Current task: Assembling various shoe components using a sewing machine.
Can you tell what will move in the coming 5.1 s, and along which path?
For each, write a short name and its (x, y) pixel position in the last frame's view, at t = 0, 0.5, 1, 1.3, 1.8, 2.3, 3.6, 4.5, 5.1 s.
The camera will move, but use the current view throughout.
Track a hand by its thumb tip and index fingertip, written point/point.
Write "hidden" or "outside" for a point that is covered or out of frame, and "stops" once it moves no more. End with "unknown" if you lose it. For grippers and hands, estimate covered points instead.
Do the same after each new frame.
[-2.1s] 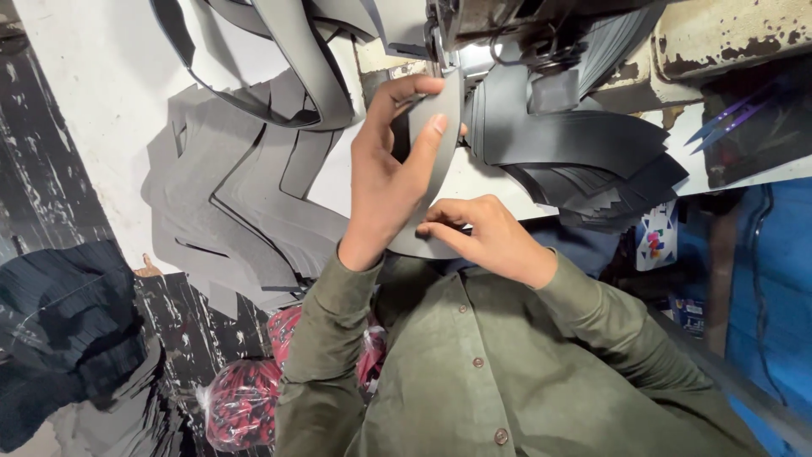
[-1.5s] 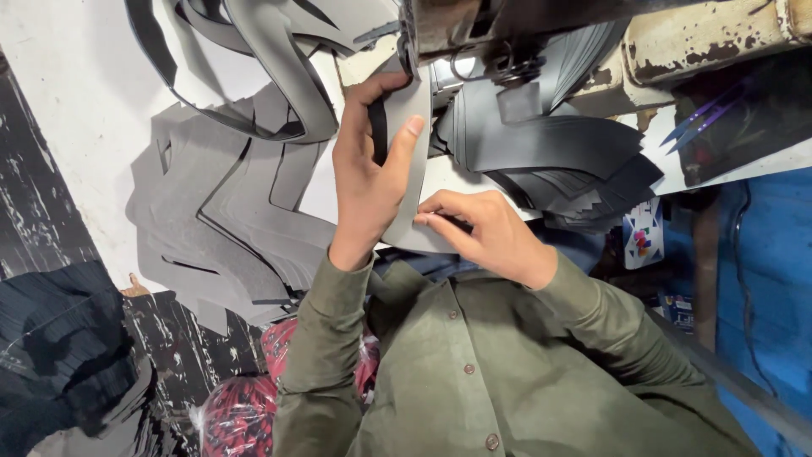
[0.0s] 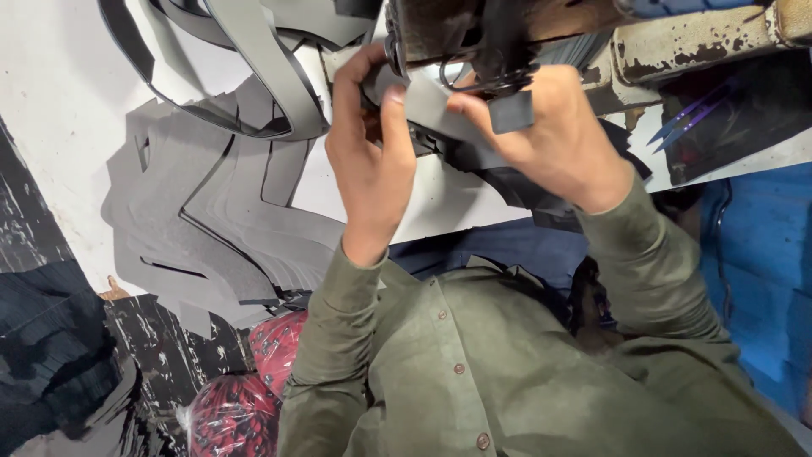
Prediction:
grey and black curved shoe panel: (425, 104) (408, 99) (397, 97) (396, 106) (392, 85) (355, 23) hidden hidden hidden
grey and black curved shoe panel: hidden hidden hidden hidden hidden hidden (359, 179) (410, 175) (389, 173)
left hand: (395, 90)/(375, 52) (396, 92)/(383, 50) (396, 127)/(380, 72) (401, 141)/(385, 82) (403, 93)/(392, 50) (368, 28)/(363, 9) (350, 222)/(345, 205) (405, 144)/(399, 86) (392, 77)/(380, 52)
right hand: (454, 109)/(463, 90) (432, 140)/(428, 143) (430, 119)/(428, 118) (431, 116)/(421, 113) (429, 105)/(422, 103) (453, 99)/(442, 97) (375, 235)/(380, 230) (415, 250)/(408, 242) (403, 219)/(400, 216)

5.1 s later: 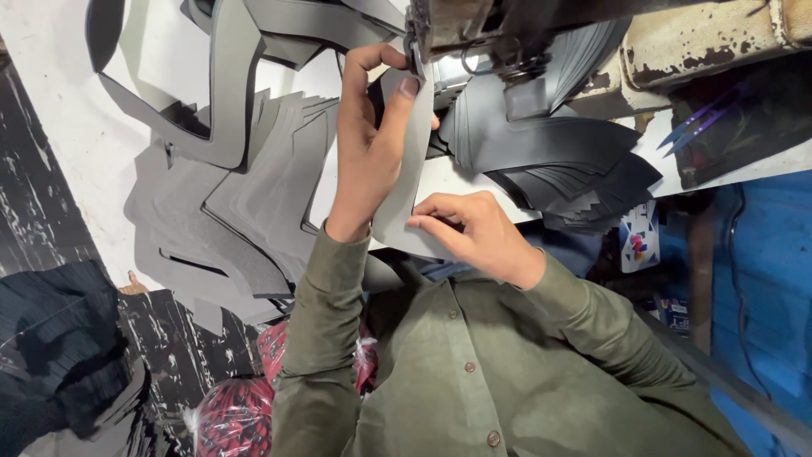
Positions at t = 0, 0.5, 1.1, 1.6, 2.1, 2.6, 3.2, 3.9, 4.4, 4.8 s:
grey and black curved shoe panel: (406, 178) (425, 171) (424, 129) (450, 105) (429, 114) (407, 102) (389, 42) hidden hidden hidden
grey curved shoe lining: hidden hidden hidden hidden hidden hidden hidden (310, 205) (395, 197) (397, 199)
black curved shoe panel: hidden hidden hidden hidden hidden hidden hidden (514, 119) (371, 187) (421, 234)
left hand: (411, 86)/(401, 62) (431, 87)/(411, 55) (434, 153)/(410, 112) (412, 78)/(405, 48) (413, 84)/(404, 44) (406, 130)/(394, 88) (400, 48)/(395, 32) (302, 227)/(284, 223) (383, 233)/(383, 220) (409, 225)/(414, 217)
right hand: (419, 222)/(415, 220) (446, 200)/(441, 194) (460, 124)/(462, 116) (479, 110)/(478, 94) (444, 139)/(443, 142) (439, 119)/(435, 123) (457, 108)/(447, 105) (527, 113)/(541, 103) (402, 239)/(397, 228) (434, 255)/(424, 244)

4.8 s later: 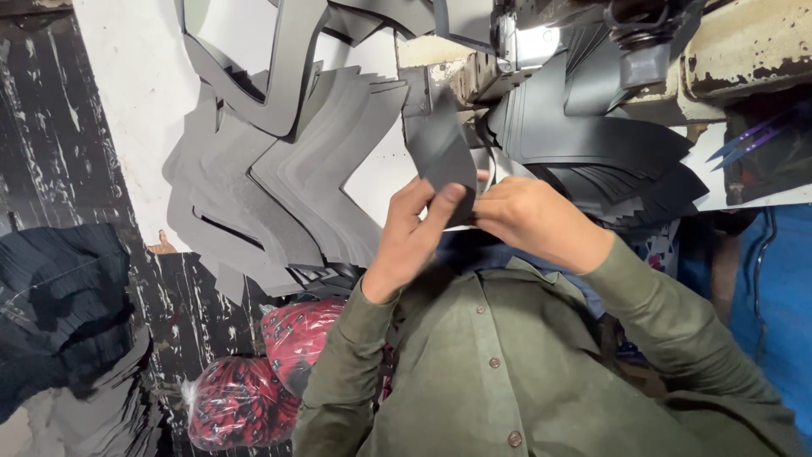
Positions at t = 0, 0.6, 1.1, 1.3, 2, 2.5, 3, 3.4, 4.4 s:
grey curved shoe lining: (447, 165) (476, 164) (470, 147) (465, 145) (482, 142) (495, 85) (502, 76) (493, 67) (455, 9)
black curved shoe panel: (467, 203) (453, 143) (441, 91) (438, 67) (445, 70) (458, 43) (459, 21) (448, 88) hidden
left hand: (458, 191)/(460, 186) (479, 126)/(491, 81) (480, 81)/(483, 50) (481, 56)/(477, 31) (485, 57)/(473, 26) (492, 103)/(471, 63) (480, 30)/outside (481, 78)/(473, 26) (470, 18)/outside
right hand: (477, 226)/(468, 213) (479, 232)/(475, 224) (461, 208)/(458, 205) (468, 194)/(464, 192) (505, 143)/(501, 139) (537, 78)/(549, 64) (519, 100)/(524, 97) (509, 106)/(505, 111) (506, 76)/(493, 77)

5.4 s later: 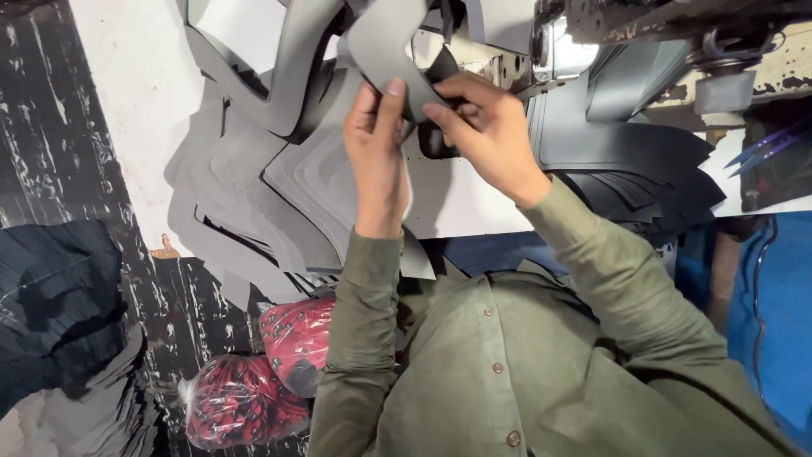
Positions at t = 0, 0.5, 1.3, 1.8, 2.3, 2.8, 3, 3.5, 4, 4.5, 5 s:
grey curved shoe lining: (384, 48) (437, 65) (454, 82) (442, 47) hidden hidden hidden hidden hidden hidden hidden
black curved shoe panel: (438, 70) (487, 82) (434, 85) (477, 89) (451, 90) outside stops
grey curved shoe lining: hidden hidden hidden hidden hidden (370, 152) (354, 167) (446, 149) (490, 193) (500, 156) (498, 158)
black curved shoe panel: hidden hidden hidden hidden hidden (579, 115) (577, 120) (478, 172) (465, 210) (481, 99) (481, 91)
left hand: (388, 96)/(398, 90) (443, 104)/(451, 88) (459, 133)/(460, 127) (438, 115)/(451, 117) (427, 106)/(437, 107) (352, 144)/(339, 129) (364, 181)/(344, 169) (428, 201)/(430, 189) (486, 129)/(508, 104) (522, 89)/(529, 64) (524, 95)/(514, 50)
right hand: (431, 114)/(435, 96) (477, 136)/(484, 126) (475, 142)/(489, 100) (515, 111)/(503, 132) (500, 139)/(481, 123) (606, 113)/(605, 111) (609, 129)/(612, 121) (488, 200)/(481, 196) (507, 244)/(501, 239) (482, 219)/(486, 216) (502, 207)/(504, 201)

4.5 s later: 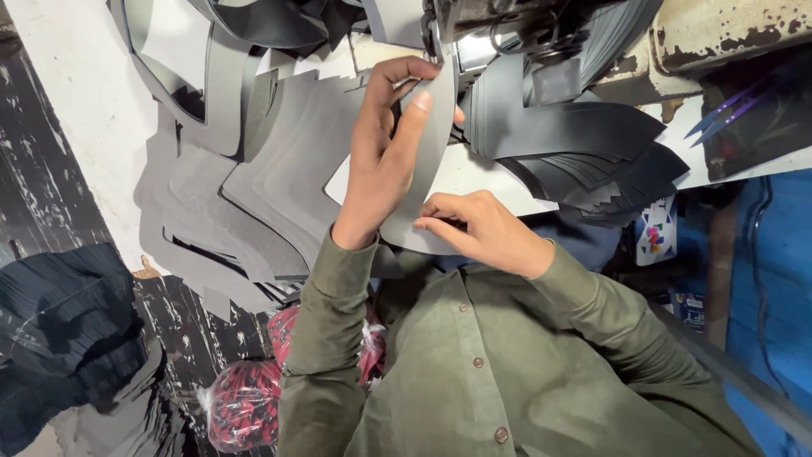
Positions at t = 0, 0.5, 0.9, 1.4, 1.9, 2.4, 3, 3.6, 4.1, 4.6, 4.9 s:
grey curved shoe lining: (424, 165) (420, 168) (420, 166) (429, 170) (424, 130) (451, 82) (430, 77) (414, 86) (399, 32) hidden hidden
black curved shoe panel: (395, 112) (391, 104) (388, 105) (393, 94) (384, 94) (397, 83) (397, 98) (383, 102) hidden hidden hidden
black curved shoe panel: hidden hidden hidden hidden hidden hidden hidden hidden hidden (476, 117) (505, 119)
left hand: (424, 100)/(429, 73) (434, 103)/(413, 61) (431, 109)/(409, 51) (433, 80)/(417, 40) (436, 151)/(413, 112) (419, 81)/(403, 43) (421, 82)/(402, 33) (414, 109)/(401, 53) (413, 45)/(411, 23) (338, 139)/(285, 94) (120, 247)/(64, 238)
right hand: (422, 227)/(428, 223) (435, 214)/(438, 207) (432, 213)/(434, 205) (457, 191)/(449, 181) (457, 124)/(466, 116) (498, 79)/(479, 58) (454, 114)/(450, 118) (447, 100)/(447, 101) (461, 86)/(450, 87) (498, 123)/(514, 116) (521, 119)/(531, 114)

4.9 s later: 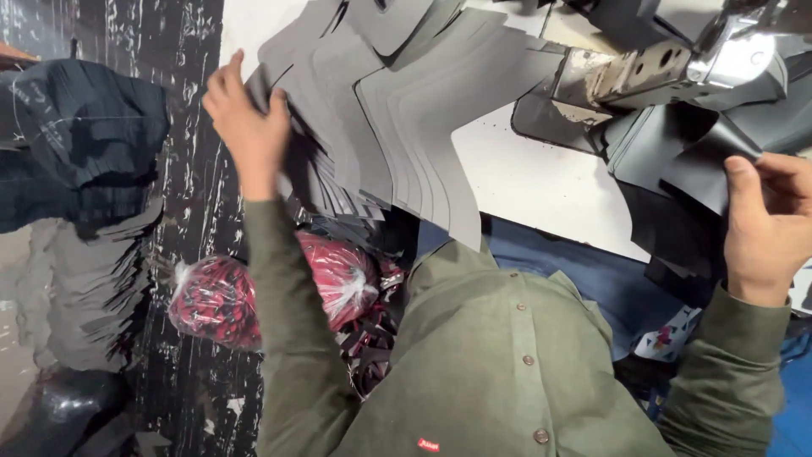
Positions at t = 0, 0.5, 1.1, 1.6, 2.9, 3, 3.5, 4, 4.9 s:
black curved shoe panel: (710, 155) (717, 175) (698, 179) (692, 175) (549, 222) (561, 198) (620, 81) (634, 70) (637, 79)
bunch of grey curved shoe linings: (277, 89) (177, 68) (441, 125) stops
grey curved shoe lining: hidden hidden (274, 91) (223, 98) (602, 175) (607, 165) (612, 148) (620, 143) (624, 147)
left hand: (270, 89)/(232, 53) (207, 58)/(164, 41) (281, 110)/(234, 86) (230, 91)/(211, 75) (641, 114)/(668, 95) (650, 111)/(674, 80) (673, 80)/(684, 58) (681, 89)/(701, 24) (668, 103)/(693, 30)
right hand: (731, 161)/(742, 162) (741, 183)/(759, 184) (724, 188)/(737, 188) (717, 182)/(728, 185) (583, 241)/(573, 232) (568, 234)/(566, 228) (567, 212)/(557, 206) (593, 194)/(591, 190) (612, 189)/(615, 182)

